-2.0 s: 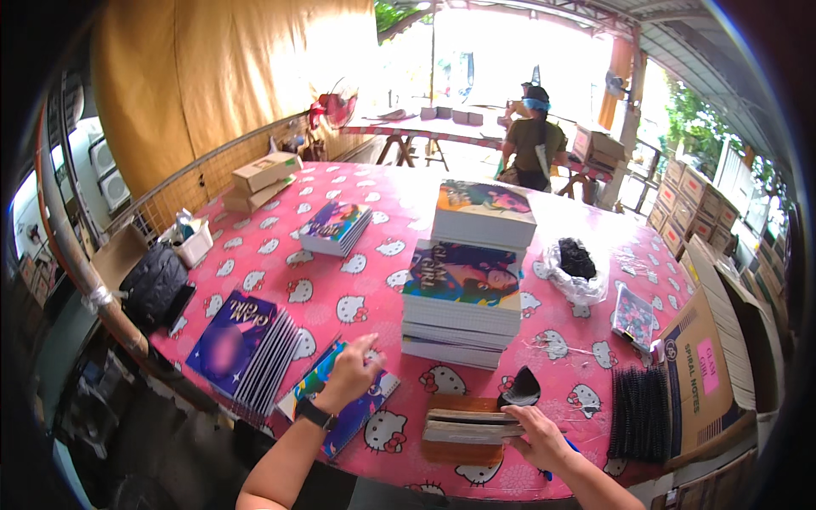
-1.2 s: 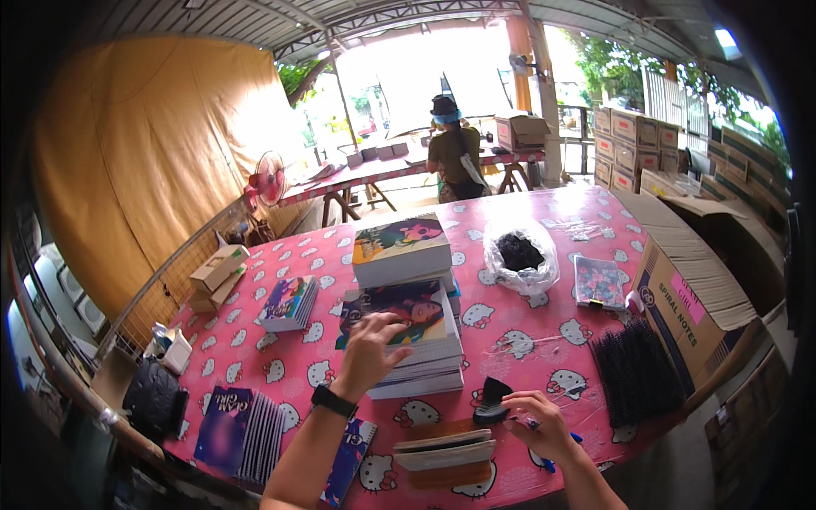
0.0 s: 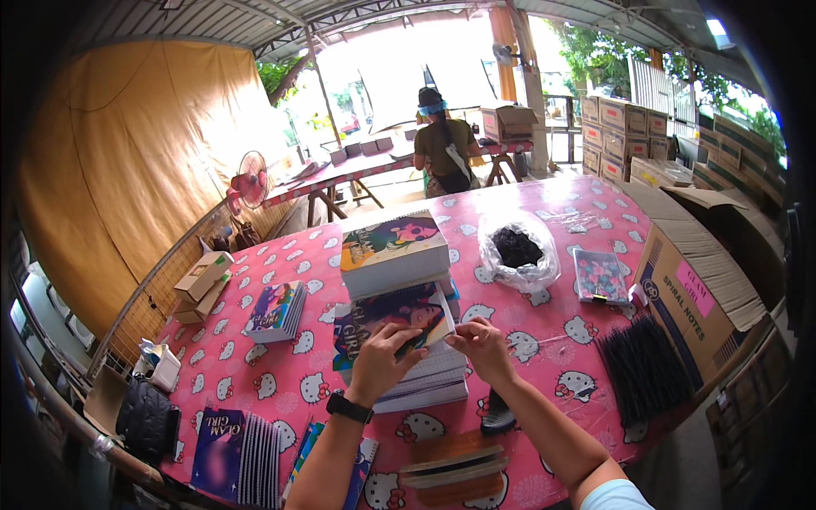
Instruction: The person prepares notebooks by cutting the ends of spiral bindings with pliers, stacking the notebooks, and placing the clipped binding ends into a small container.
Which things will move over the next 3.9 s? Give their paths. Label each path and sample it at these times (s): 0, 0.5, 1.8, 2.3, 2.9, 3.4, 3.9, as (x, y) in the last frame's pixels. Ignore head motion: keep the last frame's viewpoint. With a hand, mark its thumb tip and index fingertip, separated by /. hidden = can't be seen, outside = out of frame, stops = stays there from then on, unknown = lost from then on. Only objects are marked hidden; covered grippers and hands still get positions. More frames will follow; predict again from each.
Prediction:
colorful Glam Girl notebook: (390, 326) (392, 321) (476, 436) (420, 473) (437, 476) (427, 472) (419, 472)
black spiral coil: hidden hidden hidden hidden (606, 343) (537, 464) (535, 472)
left hand: (427, 353)/(417, 332) (422, 347)/(414, 331) (392, 469)/(389, 457) (361, 452)/(360, 441) (436, 481)/(376, 443) (503, 479)/(492, 462) (488, 483)/(492, 474)
right hand: (446, 340)/(450, 334) (445, 339)/(451, 328) (518, 452)/(515, 431) (523, 443)/(520, 423) (599, 378)/(596, 348) (527, 472)/(516, 461) (519, 488)/(508, 461)

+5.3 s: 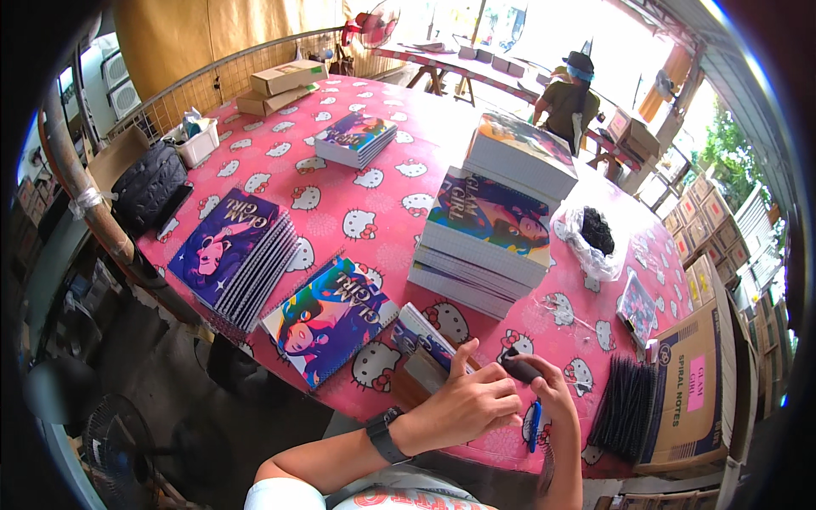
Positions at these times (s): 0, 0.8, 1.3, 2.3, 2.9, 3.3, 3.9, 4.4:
colorful Glam Girl notebook: (440, 356) (448, 367) (454, 370) (462, 378) (460, 374) (466, 375) (467, 369) (452, 350)
black curved hand tool: (519, 366) (530, 406) (521, 384) (523, 371) (487, 355) (494, 347) (464, 317) (446, 393)
black spiral coil: (546, 446) (527, 443) (508, 414) (523, 425) (509, 416) (506, 401) (492, 376) (460, 341)
left hand: (516, 421)/(517, 406) (481, 410)/(495, 389) (475, 400)/(489, 370) (438, 360)/(418, 300) (445, 353)/(420, 296) (444, 352)/(425, 301) (440, 349)/(424, 301) (433, 314)/(440, 308)
right hand: (529, 386)/(516, 359) (544, 427)/(526, 400) (525, 404)/(522, 380) (530, 392)/(515, 368) (507, 364)/(486, 352) (504, 352)/(478, 340) (483, 325)/(468, 322) (448, 427)/(447, 378)

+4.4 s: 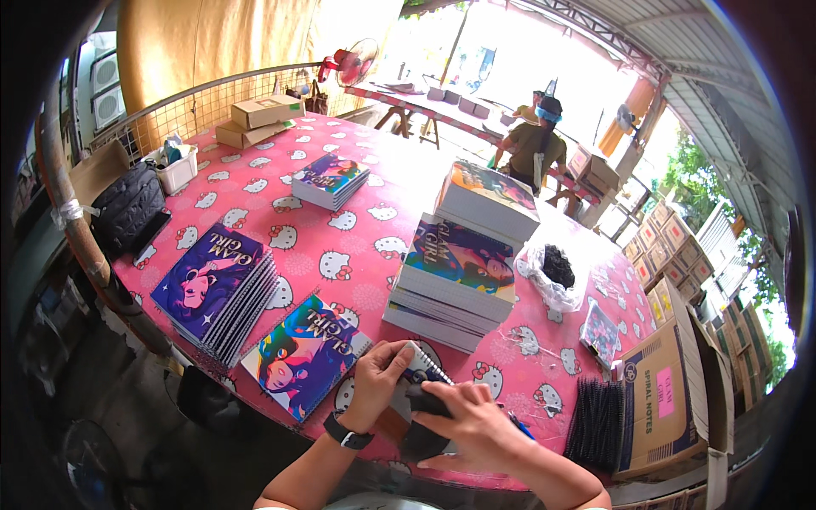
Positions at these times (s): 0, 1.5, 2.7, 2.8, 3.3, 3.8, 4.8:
colorful Glam Girl notebook: (427, 380) (476, 424) (302, 354) (305, 354) stops
black curved hand tool: (427, 418) (447, 368) stops
black spiral coil: (436, 371) (479, 416) (329, 382) (332, 382) (276, 323) stops
left hand: (408, 348)/(413, 343) (439, 378)/(449, 360) (243, 362)/(228, 358) (255, 364)/(231, 347) (339, 374)/(314, 338) stops
right hand: (432, 449)/(427, 404) (487, 400)/(497, 371) (524, 384)/(534, 366) (487, 395)/(499, 369) (458, 334)/(460, 305) (437, 296)/(440, 273) (442, 281)/(442, 267)

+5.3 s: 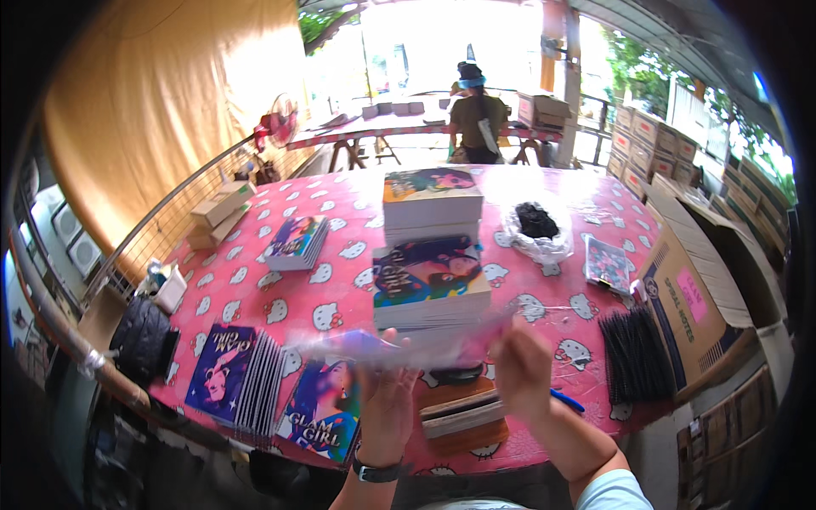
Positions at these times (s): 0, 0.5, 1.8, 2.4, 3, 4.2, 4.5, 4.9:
colorful Glam Girl notebook: (408, 344) (459, 395) (450, 414) (444, 406) (444, 407) (447, 408) (448, 404) (440, 408)
black spiral coil: hidden hidden hidden hidden hidden hidden (592, 343) (613, 335)
bundle of black spiral coils: (634, 356) (634, 356) (634, 356) (634, 356) (635, 350) (619, 323) stops
left hand: (393, 381)/(374, 347) (399, 405)/(390, 382) (393, 420)/(384, 394) (372, 377)/(380, 381) (381, 383)/(388, 390) (394, 394)/(378, 377) (390, 389)/(376, 372) (363, 392)/(361, 356)
right hand: (482, 347)/(473, 327) (465, 454)/(454, 442) (495, 431)/(494, 415) (547, 365)/(549, 355) (632, 343)/(654, 328) (581, 331)/(600, 309) (587, 349)/(587, 345) (608, 342)/(609, 327)

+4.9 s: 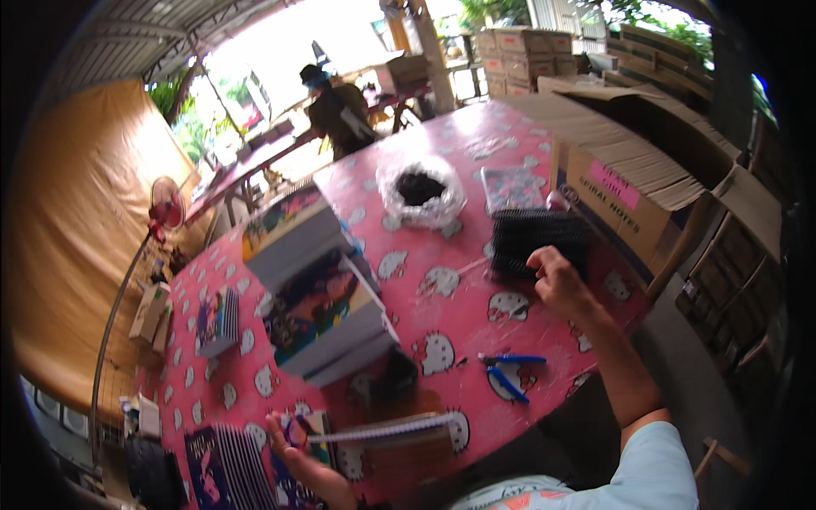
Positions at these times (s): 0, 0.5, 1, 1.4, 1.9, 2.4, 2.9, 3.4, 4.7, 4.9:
colorful Glam Girl notebook: (383, 431) (377, 430) (378, 433) (385, 432) (382, 430) (383, 430) (391, 429) (378, 428) (391, 420) (395, 416)
black curved hand tool: (394, 376) (394, 376) (394, 376) (394, 376) (443, 361) (451, 377) (442, 406) (395, 411) (356, 404) (417, 371)
black spiral coil: (542, 270) (487, 410) (480, 414) (493, 410) (492, 413) (470, 410) (453, 415) (448, 418) (418, 407) (388, 410)
left hand: (301, 450)/(288, 416) (437, 431)/(440, 422) (449, 433)/(446, 423) (462, 429)/(452, 416) (454, 421)/(447, 412) (441, 432)/(409, 405) (427, 422)/(385, 393) (368, 431)/(301, 416) (344, 424)/(324, 406) (343, 420)/(331, 403)
right hand: (540, 280)/(533, 265) (475, 414)/(460, 406) (470, 430)/(455, 415) (432, 370)/(415, 352) (451, 383)/(444, 346) (467, 392)/(459, 379) (449, 396)/(435, 389) (439, 390)/(419, 390) (374, 396)/(372, 384) (439, 379)/(421, 349)

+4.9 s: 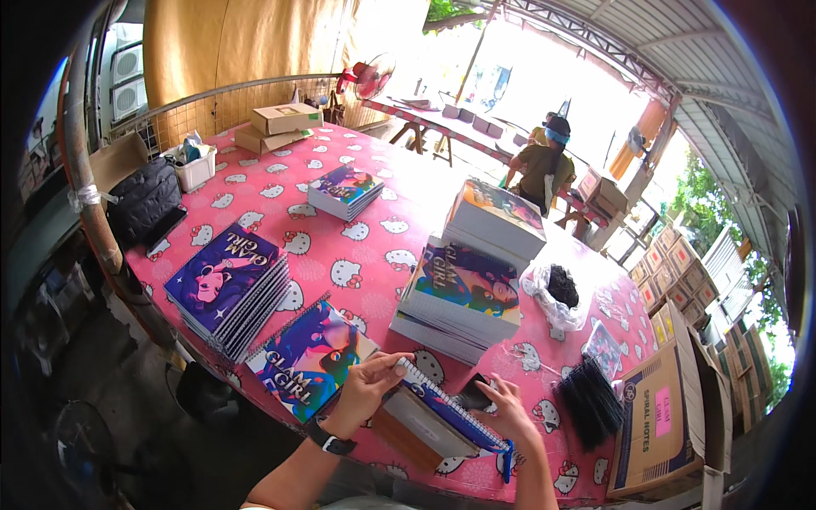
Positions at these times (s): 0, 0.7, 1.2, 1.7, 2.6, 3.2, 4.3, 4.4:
colorful Glam Girl notebook: (446, 408) (449, 418) (377, 348) (330, 359) stops
colorful Glam Girl notebook: (464, 280) (464, 280) (464, 280) (464, 280) (463, 277) (462, 276) (471, 262) (463, 265)
black spiral coil: (451, 400) (475, 422) hidden hidden hidden hidden hidden hidden
left hand: (408, 374)/(412, 353) (482, 425)/(487, 414) (309, 307)/(302, 286) (371, 318)/(360, 286) (468, 323)/(475, 295) (470, 316)/(472, 294) (459, 275)/(449, 243) (450, 263)/(434, 231)
right hand: (472, 411)/(482, 381) (485, 427)/(500, 415) (514, 425)/(554, 373) (478, 432)/(485, 408) (499, 424)/(503, 410) (492, 336)/(501, 321) (502, 309)/(524, 289) (502, 314)/(524, 292)

